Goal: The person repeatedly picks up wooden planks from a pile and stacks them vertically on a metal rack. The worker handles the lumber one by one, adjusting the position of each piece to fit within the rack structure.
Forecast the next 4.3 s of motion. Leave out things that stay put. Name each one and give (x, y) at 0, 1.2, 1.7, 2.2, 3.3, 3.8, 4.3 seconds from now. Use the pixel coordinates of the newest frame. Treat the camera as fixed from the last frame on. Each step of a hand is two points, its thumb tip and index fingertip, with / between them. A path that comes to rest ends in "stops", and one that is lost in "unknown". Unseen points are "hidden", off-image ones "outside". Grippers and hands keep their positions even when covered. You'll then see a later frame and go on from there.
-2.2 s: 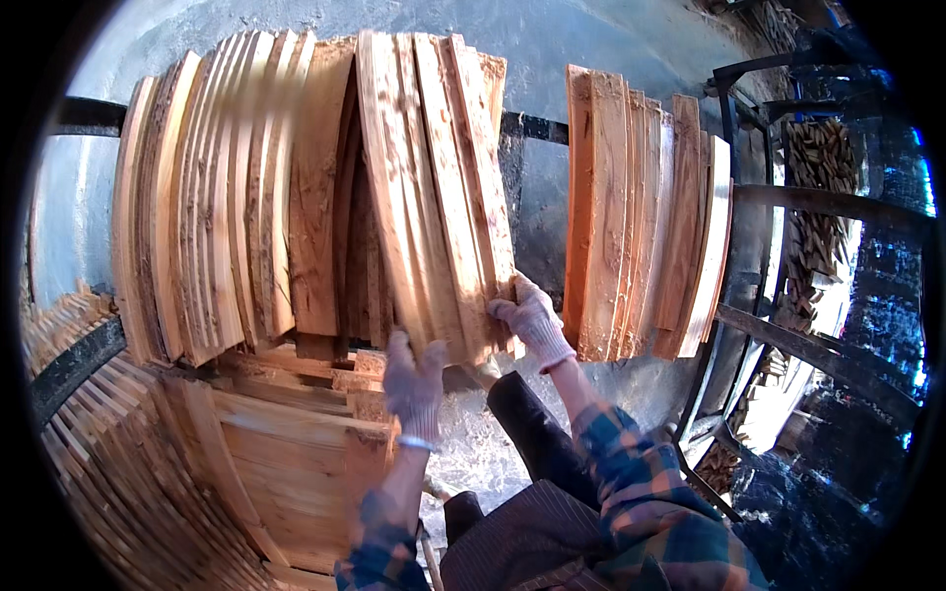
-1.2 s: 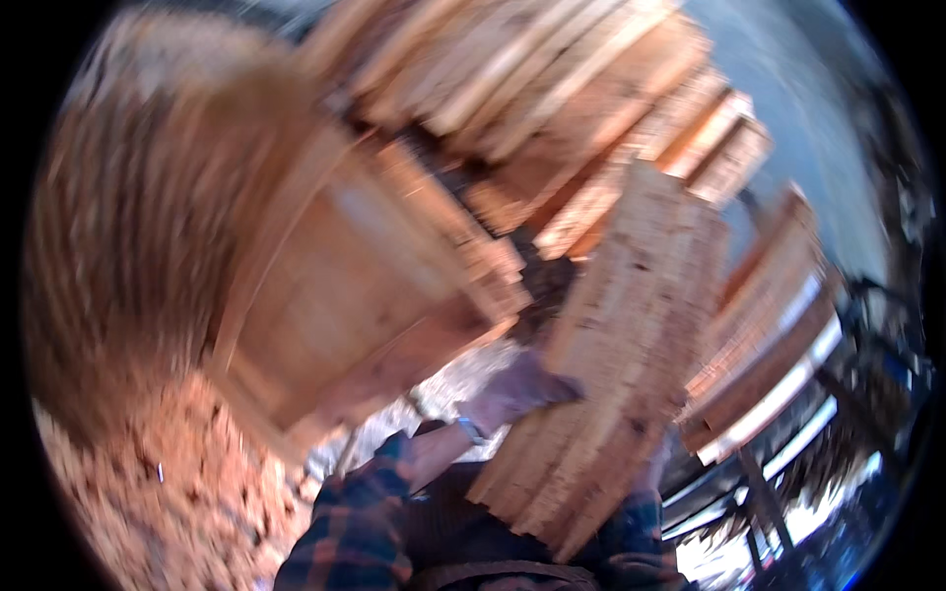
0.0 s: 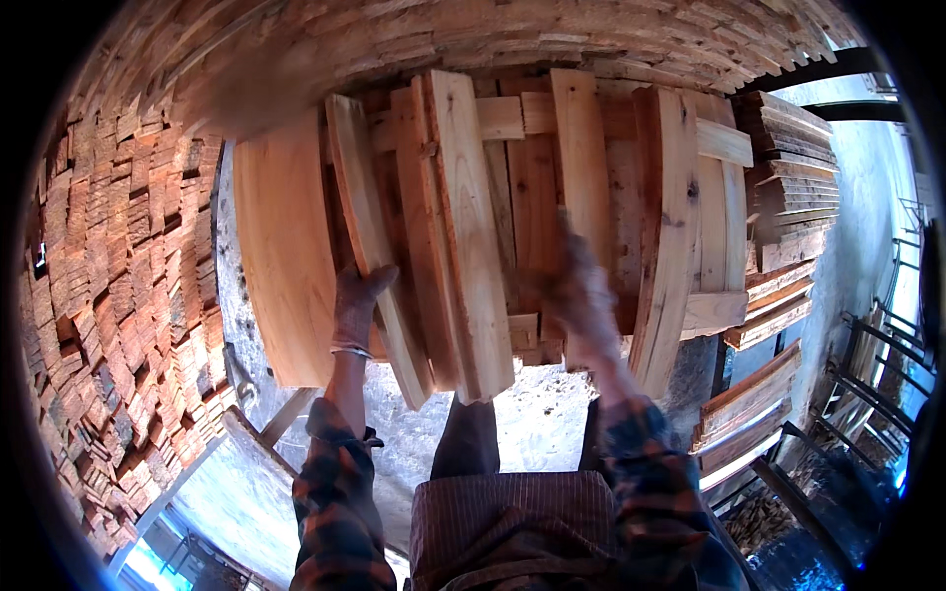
large bundle of wooden planks: (466, 236) (427, 236) (511, 228) (591, 225) (554, 219) (548, 224) (527, 219)
left hand: (394, 269)/(384, 259) (361, 284)/(310, 257) (352, 280)/(312, 256) (503, 267)/(463, 226) (565, 254)/(522, 214) (565, 226)/(500, 205) (520, 257)/(485, 227)
right hand: (527, 274)/(573, 212) (466, 259)/(505, 203) (637, 261)/(686, 219) (709, 264)/(743, 225) (636, 245)/(658, 200) (641, 249)/(660, 205) (642, 234)/(664, 194)

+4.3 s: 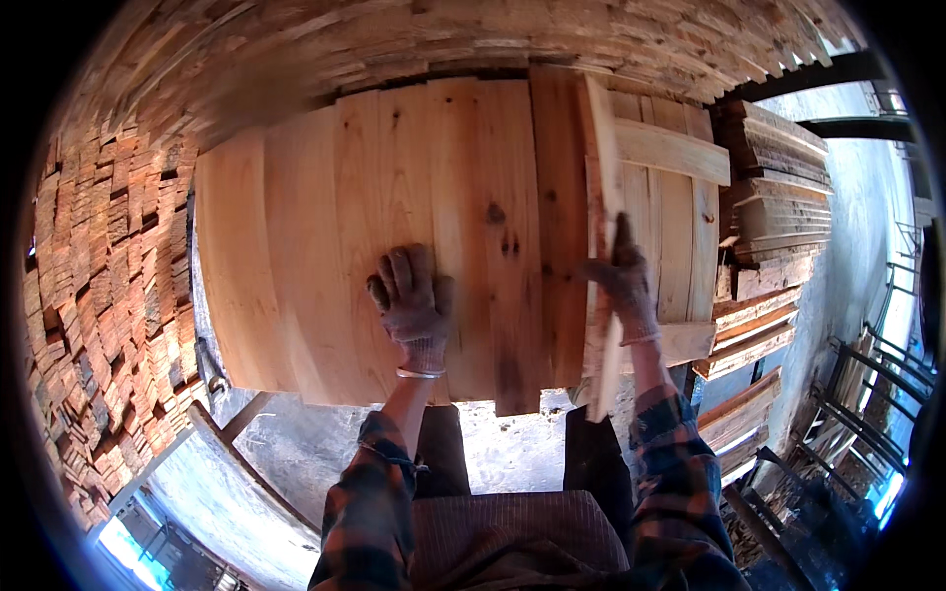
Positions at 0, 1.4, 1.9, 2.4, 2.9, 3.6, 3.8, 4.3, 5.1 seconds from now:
large bundle of wooden planks: (451, 244) (388, 266) (388, 266) (522, 230) (556, 246) (663, 269) stops
small bundle of rough planks: (748, 346) (748, 346) (748, 346) (748, 346) (748, 346) (748, 346) (747, 333) (740, 340) (720, 389)
left hand: (446, 282)/(412, 251) (397, 416)/(384, 392) (334, 395)/(349, 381) (531, 295)/(493, 251) (557, 287)/(537, 243) (734, 367)/(743, 334) (719, 354)/(732, 326) (705, 359)/(708, 336) (686, 414)/(677, 404)
right hand: (580, 261)/(611, 216) (427, 408)/(413, 362) (445, 408)/(425, 369) (625, 309)/(648, 257) (628, 260)/(646, 230) (729, 366)/(723, 363) (710, 347)/(708, 347) (714, 356)/(710, 356) (685, 409)/(670, 408)

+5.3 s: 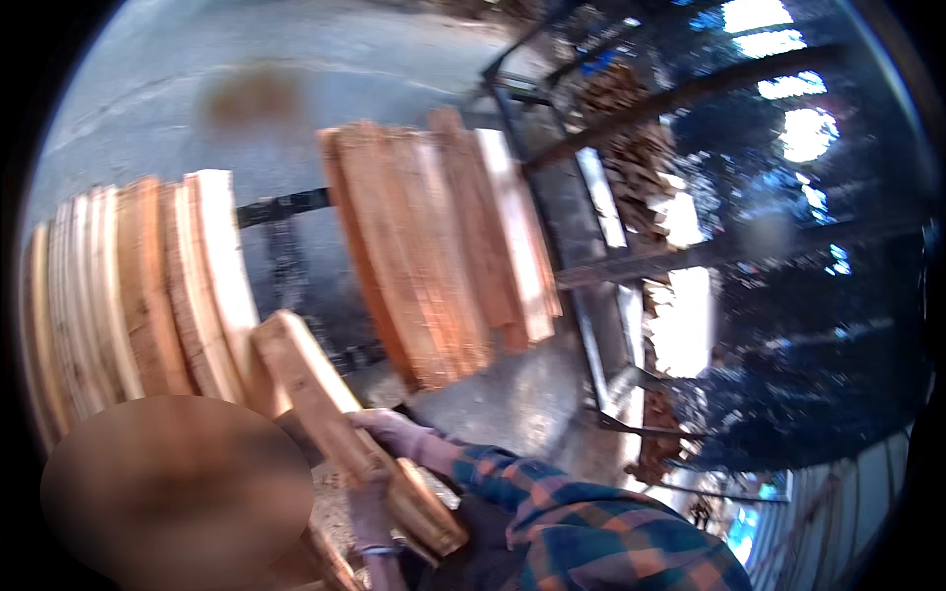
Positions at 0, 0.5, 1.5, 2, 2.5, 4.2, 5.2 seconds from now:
small bundle of rough planks: (347, 428) (268, 557) (179, 535) (195, 508) (184, 506) (193, 525) (193, 525)
narrow pale wooden plank: hidden hidden hidden hidden hidden (280, 557) outside
left hand: (388, 486)/(388, 481) outside/(308, 589) outside (316, 569)/(291, 564) outside outside outside
right hand: (363, 427)/(359, 432) (295, 575)/(284, 566) (234, 567)/(191, 548) (216, 538)/(175, 509) (219, 530)/(174, 495) (351, 581)/(320, 558) outside

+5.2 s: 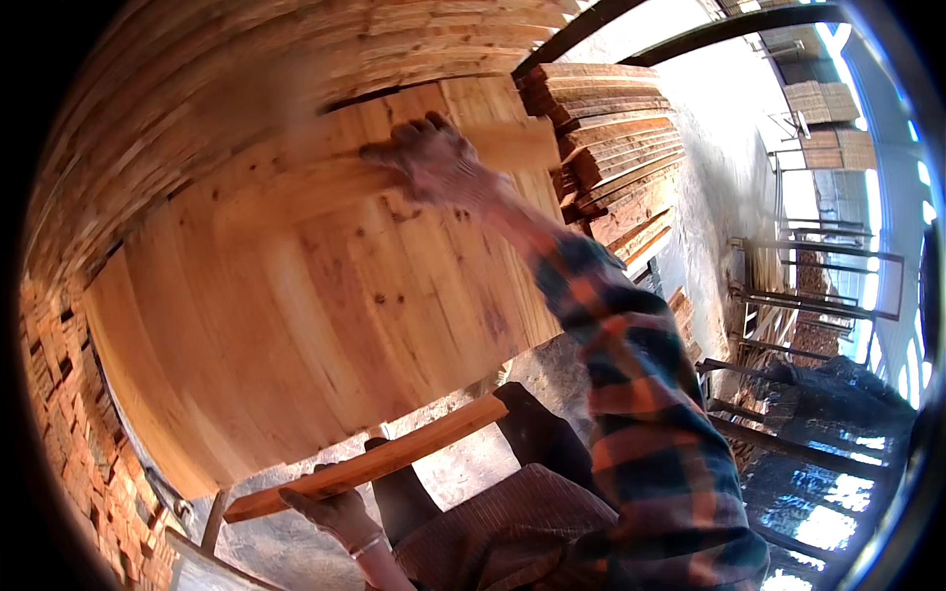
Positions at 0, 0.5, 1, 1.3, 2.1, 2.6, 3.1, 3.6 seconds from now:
narrow pale wooden plank: (406, 165) (407, 146) (439, 138) stops
narrow dark-edged wooden plank: (370, 464) (415, 436) (461, 327) (463, 320) (445, 313) stops
small bundle of narrow reddish planks: (678, 310) (678, 310) (678, 310) (678, 310) (678, 310) (666, 356) (676, 392) (523, 335)
left hand: (281, 493)/(291, 478) (337, 453)/(353, 437) (415, 392)/(376, 373) (382, 396)/(347, 340) (562, 400)/(546, 369) (610, 401)/(607, 365) (602, 446)/(596, 428) (543, 487)/(508, 453)
right hand: (403, 183)/(362, 153) (418, 157)/(387, 133) (455, 325)/(436, 310) (447, 321)/(435, 304) (594, 413)/(606, 409) (602, 401)/(594, 399) (617, 403)/(622, 399) (528, 448)/(550, 378)

